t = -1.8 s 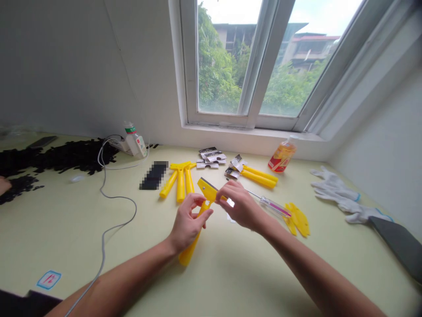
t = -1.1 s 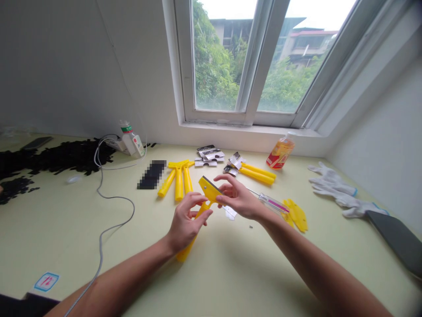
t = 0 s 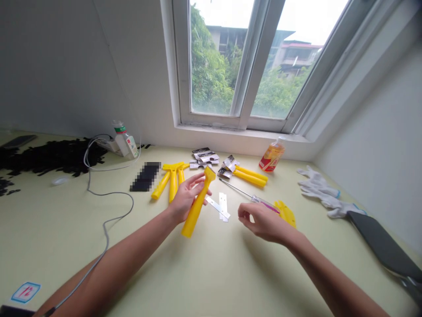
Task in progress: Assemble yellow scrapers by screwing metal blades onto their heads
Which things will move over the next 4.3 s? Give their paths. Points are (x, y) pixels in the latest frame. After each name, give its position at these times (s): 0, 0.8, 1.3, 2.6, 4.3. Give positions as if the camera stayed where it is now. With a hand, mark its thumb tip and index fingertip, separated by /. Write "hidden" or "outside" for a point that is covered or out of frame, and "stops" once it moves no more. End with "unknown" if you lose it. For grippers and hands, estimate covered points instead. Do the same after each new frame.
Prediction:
yellow scraper with metal blade: (198, 203) (218, 171) (217, 198) (214, 202) (203, 183)
screwdriver with clear and pink handle: (253, 198) (253, 198) (253, 198) (253, 198) (260, 171)
small metal screw: hidden (254, 159) (238, 164) (234, 168) hidden
left hand: (207, 183)/(208, 174) (230, 149)/(229, 139) (231, 171)/(231, 163) (233, 180)/(229, 171) (213, 163)/(206, 157)
right hand: (244, 217)/(243, 221) (255, 163)/(252, 160) (241, 166)/(238, 165) (233, 168)/(237, 165) (268, 181)/(262, 168)

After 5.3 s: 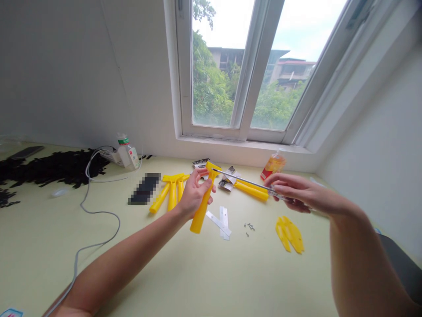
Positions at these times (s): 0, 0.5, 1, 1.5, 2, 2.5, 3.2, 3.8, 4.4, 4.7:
yellow scraper with metal blade: (204, 200) (202, 194) (199, 193) (200, 196) (196, 190) (197, 192) (200, 196) (199, 194) stops
screwdriver with clear and pink handle: (265, 188) (265, 188) (263, 169) (267, 164) (262, 161) (259, 161) (263, 166) stops
left hand: (215, 178)/(209, 172) (211, 178)/(205, 171) (207, 173)/(200, 167) (208, 174)/(202, 169) (204, 169)/(197, 164) (205, 170)/(199, 164) (209, 175)/(203, 169) (207, 173)/(201, 168) stops
right hand: (275, 188)/(266, 188) (274, 184)/(268, 187) (278, 178)/(284, 166) (298, 156)/(296, 158) (288, 164)/(286, 152) (287, 162)/(288, 147) (287, 160)/(283, 152) (281, 162)/(281, 150) (285, 161)/(285, 153) unknown

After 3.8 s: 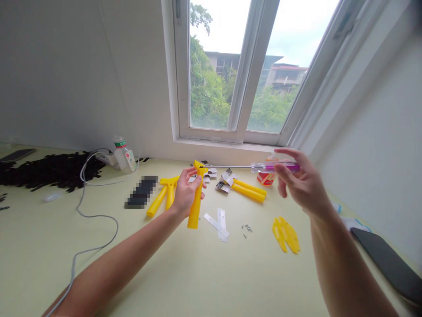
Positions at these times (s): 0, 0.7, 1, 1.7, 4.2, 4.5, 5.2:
yellow scraper with metal blade: (196, 196) (197, 195) (196, 194) (195, 195) (188, 179) (185, 177) (181, 184)
screwdriver with clear and pink handle: (255, 166) (257, 168) (255, 168) (252, 168) (240, 205) stops
left hand: (204, 175)/(198, 170) (205, 175)/(199, 170) (203, 174)/(197, 169) (203, 175)/(198, 169) (192, 165)/(184, 167) (187, 163)/(178, 164) (189, 162)/(182, 164)

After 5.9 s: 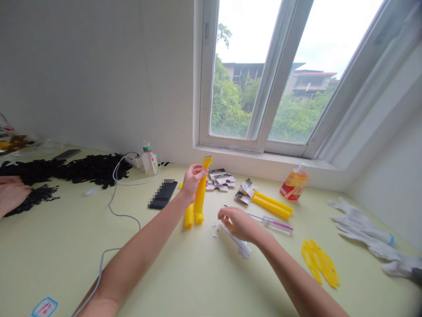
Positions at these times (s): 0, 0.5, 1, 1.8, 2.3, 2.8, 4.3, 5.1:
yellow scraper with metal blade: (201, 190) (197, 180) (199, 183) (218, 192) (202, 182) (202, 178) (218, 185) (221, 185)
printed cardboard blade sleeve: hidden (217, 175) (220, 173) (253, 194) (241, 199) (224, 202) (227, 211) (230, 204)
left hand: (209, 169)/(201, 167) (202, 163)/(195, 162) (209, 167)/(201, 165) (225, 197)/(226, 193) (208, 165)/(203, 166) (198, 167)/(198, 166) (214, 168)/(213, 164) (223, 173)/(225, 168)
right hand: (226, 221)/(220, 223) (213, 181)/(222, 170) (216, 178)/(223, 168) (253, 218)/(251, 173) (240, 222)/(240, 178) (221, 222)/(230, 187) (251, 218)/(237, 182) (235, 206)/(233, 191)

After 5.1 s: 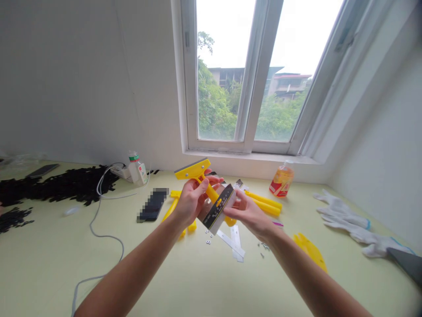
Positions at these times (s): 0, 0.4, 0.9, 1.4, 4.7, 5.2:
yellow scraper with metal blade: (210, 190) (220, 198) (241, 221) (239, 224) (263, 196) (263, 196)
printed cardboard blade sleeve: (220, 209) (220, 207) (230, 196) (223, 192) (243, 186) (243, 186)
left hand: (209, 178)/(212, 172) (223, 196)/(221, 201) (215, 193)/(220, 172) (221, 191)/(222, 188) unknown
right hand: (224, 210)/(222, 194) (230, 207)/(233, 181) (237, 196)/(244, 173) (238, 192)/(241, 174) (213, 234)/(207, 235) unknown

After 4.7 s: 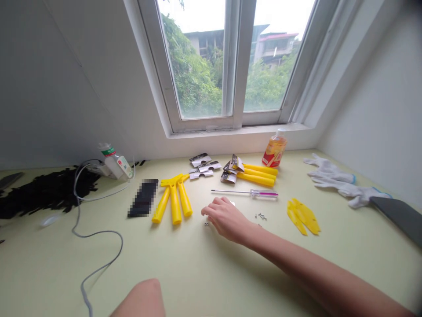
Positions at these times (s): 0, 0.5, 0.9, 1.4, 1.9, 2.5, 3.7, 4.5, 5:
yellow scraper handle without blade: (185, 197) (185, 197) (185, 197) (185, 197) (185, 197) (188, 200) (164, 179) (191, 158) (180, 156)
printed cardboard blade sleeve: (210, 166) (210, 166) (210, 166) (210, 166) (210, 166) (210, 166) (209, 166) (226, 174) (203, 170)

